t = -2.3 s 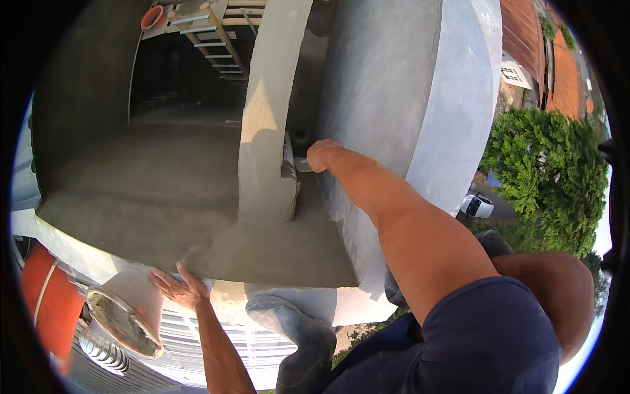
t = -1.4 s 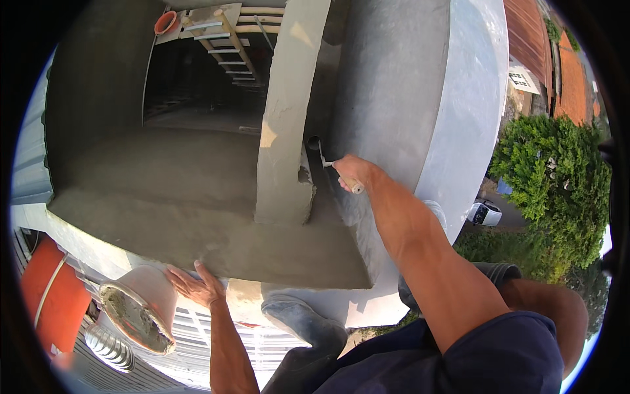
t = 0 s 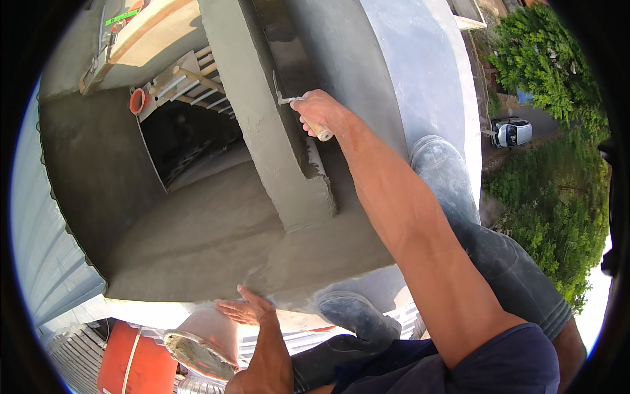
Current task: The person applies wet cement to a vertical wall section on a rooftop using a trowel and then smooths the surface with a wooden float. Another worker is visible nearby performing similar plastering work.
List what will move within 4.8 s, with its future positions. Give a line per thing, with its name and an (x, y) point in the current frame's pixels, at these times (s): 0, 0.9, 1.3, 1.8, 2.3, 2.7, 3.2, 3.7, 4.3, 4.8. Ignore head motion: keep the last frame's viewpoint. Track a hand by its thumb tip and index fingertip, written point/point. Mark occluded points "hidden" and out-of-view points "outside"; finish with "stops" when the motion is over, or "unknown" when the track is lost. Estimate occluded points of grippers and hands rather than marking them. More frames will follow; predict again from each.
steel trowel with wooden handle: (285, 100) (300, 135) (318, 168) (305, 157) (278, 73) (328, 144) (326, 171) (339, 183) (340, 192) (343, 168)
right hand: (298, 107)/(300, 117) (310, 142)/(314, 151) (319, 173)/(323, 182) (310, 159)/(313, 170) (285, 79)/(288, 90) (339, 147)/(345, 152) (350, 165)/(349, 165) (359, 181)/(361, 186) (353, 198)/(352, 203) (352, 176)/(359, 176)

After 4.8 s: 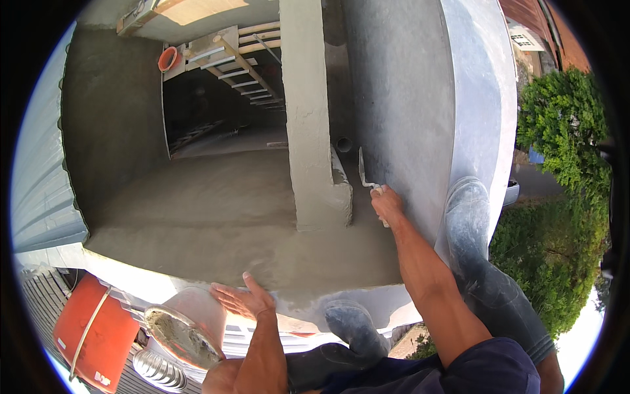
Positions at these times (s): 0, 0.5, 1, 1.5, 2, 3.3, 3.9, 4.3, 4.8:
steel trowel with wooden handle: (366, 182) (335, 183) (340, 217) (335, 218) (338, 169) (343, 218) (348, 207) (348, 215) (341, 144)
right hand: (374, 192)/(379, 194) (351, 197)/(355, 186) (353, 227)/(360, 219) (346, 230)/(351, 222) (350, 178)/(357, 172) (355, 223)/(362, 219) (362, 215)/(368, 207) (362, 223)/(366, 215) (356, 159)/(363, 153)

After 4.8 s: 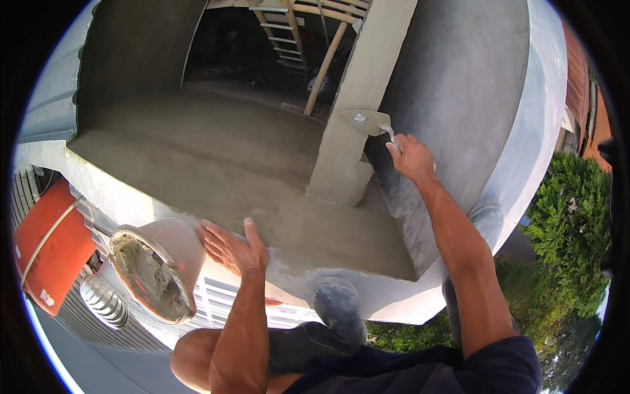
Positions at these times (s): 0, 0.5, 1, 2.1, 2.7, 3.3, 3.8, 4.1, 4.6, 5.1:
steel trowel with wooden handle: (381, 126) (376, 176) (318, 200) (260, 218) (182, 181) (223, 234) (371, 162) (375, 177) (360, 186) (345, 187)
left hand: (248, 221)/(202, 223) (255, 220)/(206, 221) (263, 214)/(215, 217) (258, 214)/(235, 208) (257, 211)/(223, 207) (262, 205)/(237, 201) (251, 213)/(209, 214) (248, 213)/(209, 213) stops
right hand: (390, 146)/(397, 143) (387, 182)/(381, 171) (329, 207)/(324, 191) (288, 231)/(300, 218) (198, 159)/(172, 161) (239, 226)/(221, 217) (396, 147)/(384, 144) (395, 166)/(391, 163) (374, 173)/(374, 170) (341, 178)/(339, 172)

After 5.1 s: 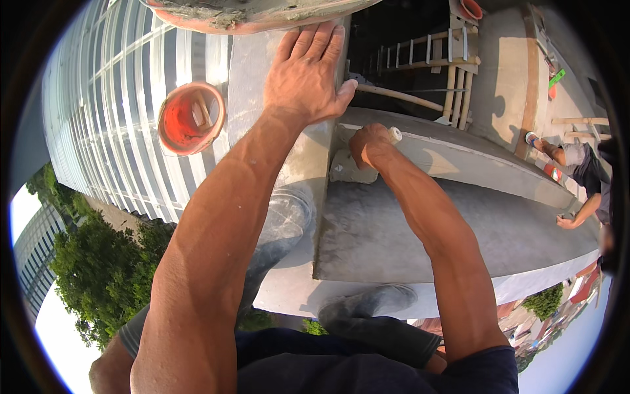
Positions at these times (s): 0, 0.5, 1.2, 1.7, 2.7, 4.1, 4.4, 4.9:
steel trowel with wooden handle: (356, 165) (371, 149) (363, 185) (365, 180) (366, 141) (360, 130) (356, 127) (397, 126)
right hand: (367, 161)/(367, 155) (401, 153)/(399, 150) (373, 202)/(373, 201) (374, 194)/(375, 193) (388, 141)/(385, 137) (387, 126)/(386, 127) (382, 122)/(378, 123) (418, 121)/(418, 118)

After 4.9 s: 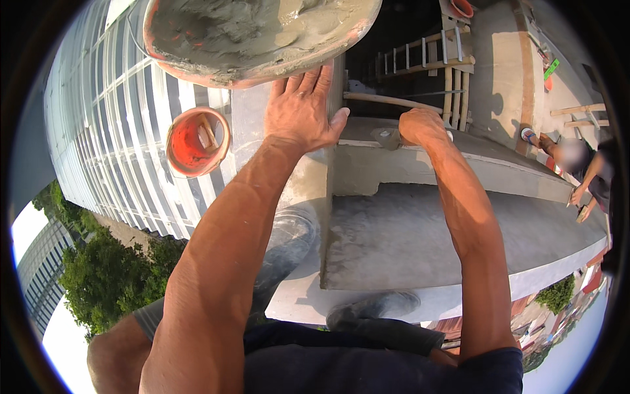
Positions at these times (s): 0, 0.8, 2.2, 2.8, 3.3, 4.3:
steel trowel with wooden handle: (394, 139) (407, 222) (425, 111) (331, 83) stops
left hand: (342, 111)/(324, 58) (339, 110)/(320, 57) (362, 116)/(363, 70) (332, 138)/(341, 114) (335, 126)/(347, 108) unknown
right hand: (412, 134)/(412, 130) (423, 223)/(411, 236) (368, 114)/(372, 84) (476, 311)/(491, 291) (494, 256)/(503, 251) (515, 211)/(516, 178)

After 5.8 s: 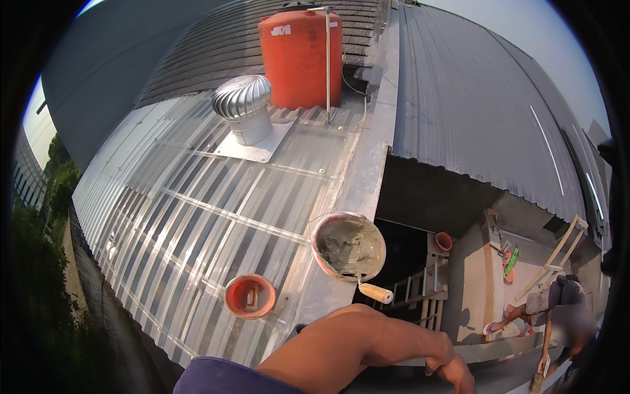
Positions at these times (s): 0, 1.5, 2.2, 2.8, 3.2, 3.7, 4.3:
left hand: (432, 379)/(439, 367) (423, 367)/(424, 354) stops
right hand: (434, 365)/(437, 356) (426, 357)/(426, 349) (426, 357)/(426, 349) (426, 357)/(426, 345) stops

